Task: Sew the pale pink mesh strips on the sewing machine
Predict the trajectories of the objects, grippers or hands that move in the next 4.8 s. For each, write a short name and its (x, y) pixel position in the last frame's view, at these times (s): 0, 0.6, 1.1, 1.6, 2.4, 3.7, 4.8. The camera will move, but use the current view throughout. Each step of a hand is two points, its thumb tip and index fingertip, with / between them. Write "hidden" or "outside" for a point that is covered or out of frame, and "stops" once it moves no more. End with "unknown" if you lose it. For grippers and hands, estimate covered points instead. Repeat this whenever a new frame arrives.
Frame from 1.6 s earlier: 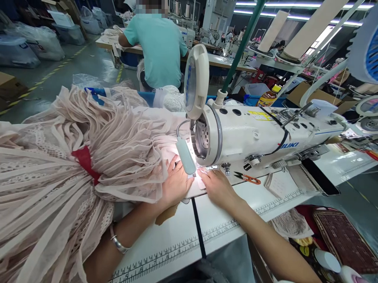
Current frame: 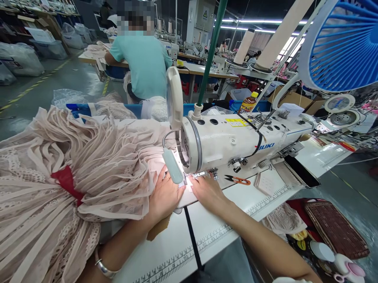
pale pink mesh strip: (185, 190) (159, 169) hidden hidden hidden hidden hidden
pale pink mesh strip: hidden hidden (175, 214) (177, 192) (188, 198) (178, 189) (178, 187)
small pale pink fabric tab: hidden hidden (263, 184) (217, 189) (203, 188) (192, 187) (192, 183)
right hand: (193, 185)/(190, 182) (204, 181)/(198, 176) (262, 184)/(261, 184) (225, 192)/(219, 193) (210, 192)/(208, 196) (193, 182)/(197, 188) (202, 186)/(188, 182)

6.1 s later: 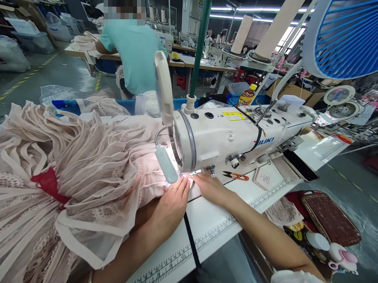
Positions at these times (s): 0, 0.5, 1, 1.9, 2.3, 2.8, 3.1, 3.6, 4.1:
pale pink mesh strip: (177, 182) (178, 182) (183, 188) stops
left hand: (180, 194)/(189, 181) (179, 194)/(188, 180) (168, 192)/(178, 191) (176, 188)/(183, 189) (174, 193)/(183, 193) (175, 191)/(183, 192) (175, 191)/(182, 193) (177, 187)/(181, 189) (177, 184)/(179, 187)
right hand: (197, 181)/(186, 180) (196, 182)/(185, 180) (198, 184)/(186, 183) (200, 180)/(188, 181) (200, 182)/(190, 186) (197, 187)/(188, 192) (197, 187)/(187, 192) (197, 186)/(185, 188) (199, 184)/(184, 182)

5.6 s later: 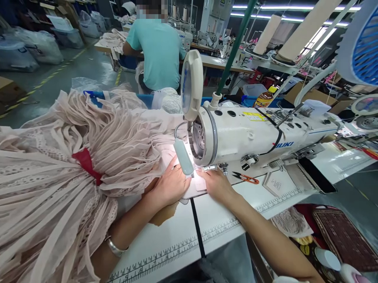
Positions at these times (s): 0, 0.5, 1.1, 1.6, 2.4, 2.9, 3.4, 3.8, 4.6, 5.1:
bundle of pale pink mesh strips with red tie: (81, 167) (81, 167) (81, 167) (81, 167) (81, 167) (74, 174) (86, 201) (79, 213) (62, 197) (91, 169)
pale pink mesh strip: (193, 182) (193, 182) (194, 182) (194, 181) (167, 152) hidden hidden hidden hidden hidden
pale pink mesh strip: hidden hidden hidden hidden hidden hidden hidden hidden (184, 203) (191, 210)
left hand: (188, 175)/(191, 177) (187, 174)/(192, 175) (189, 174)/(191, 176) (188, 174)/(192, 173) (183, 216)/(188, 206) unknown
right hand: (208, 179)/(196, 174) (209, 179)/(195, 172) (207, 179)/(196, 173) (207, 177)/(197, 174) (206, 174)/(201, 174) (130, 206)/(116, 186) (157, 177)/(148, 173) (162, 210)/(158, 200) (191, 203)/(196, 203) (195, 208)/(199, 193)

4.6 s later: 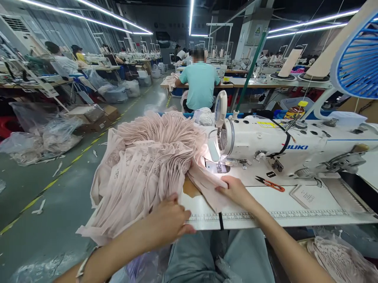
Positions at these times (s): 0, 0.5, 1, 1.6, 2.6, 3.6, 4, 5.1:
bundle of pale pink mesh strips with red tie: (145, 167) (158, 154) stops
pale pink mesh strip: (210, 186) (215, 189) (210, 181) (210, 171) (213, 174) (212, 174) (211, 172) (214, 171)
left hand: (189, 230)/(181, 225) (204, 179)/(216, 174) (193, 209)/(192, 219) (209, 184)/(219, 179) (213, 182)/(219, 176) (215, 184)/(224, 178) (215, 183)/(223, 177) (216, 180)/(224, 175)
right hand: (215, 186)/(219, 188) (218, 190)/(222, 182) (222, 184)/(222, 175) (245, 161)/(244, 160) (227, 174)/(228, 177) (225, 175)/(225, 176) (225, 176)/(224, 176) (229, 176)/(220, 171)

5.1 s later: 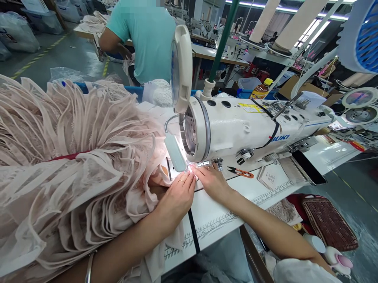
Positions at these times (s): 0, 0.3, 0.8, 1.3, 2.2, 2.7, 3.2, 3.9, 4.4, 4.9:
pale pink mesh strip: (182, 173) (183, 172) (184, 172) (186, 171) (188, 180) (188, 179) (189, 179) (188, 181) (187, 182) (185, 178)
left hand: (186, 188)/(196, 177) (186, 186)/(194, 176) (186, 186)/(193, 174) (185, 184)/(193, 173) (181, 176)/(186, 177) (182, 179)/(187, 186) (183, 182)/(188, 183) (177, 183)/(187, 179) (177, 180)/(186, 177) (181, 173)/(186, 170)
right hand: (201, 174)/(190, 170) (202, 174)/(190, 169) (200, 173)/(191, 171) (197, 172)/(189, 171) (204, 176)/(188, 170) (195, 178)/(194, 184) (197, 177)/(192, 179) (202, 178)/(190, 181) (202, 179)/(189, 178) (199, 178)/(187, 172)

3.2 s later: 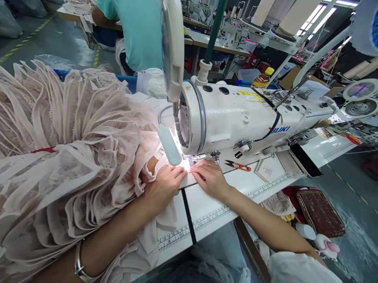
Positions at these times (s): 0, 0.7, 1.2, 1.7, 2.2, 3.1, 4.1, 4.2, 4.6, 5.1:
pale pink mesh strip: (185, 173) (185, 175) (184, 175) (182, 172) (181, 172) (183, 171) (153, 150) (153, 150) (153, 150) hidden
pale pink mesh strip: hidden hidden hidden hidden (167, 203) (167, 203) (169, 193) (169, 192) (170, 188) (175, 172)
left hand: (180, 176)/(184, 177) (173, 177)/(184, 173) (173, 174)/(183, 171) (178, 167)/(183, 164) (176, 156)/(179, 158) (182, 167)/(183, 161) unknown
right hand: (194, 171)/(189, 173) (199, 172)/(187, 175) (199, 173)/(186, 172) (196, 171)/(184, 166) (199, 170)/(187, 165) (200, 165)/(191, 165) (200, 167)/(189, 166) (200, 167)/(189, 165) (202, 168)/(187, 162) (192, 165)/(189, 168)

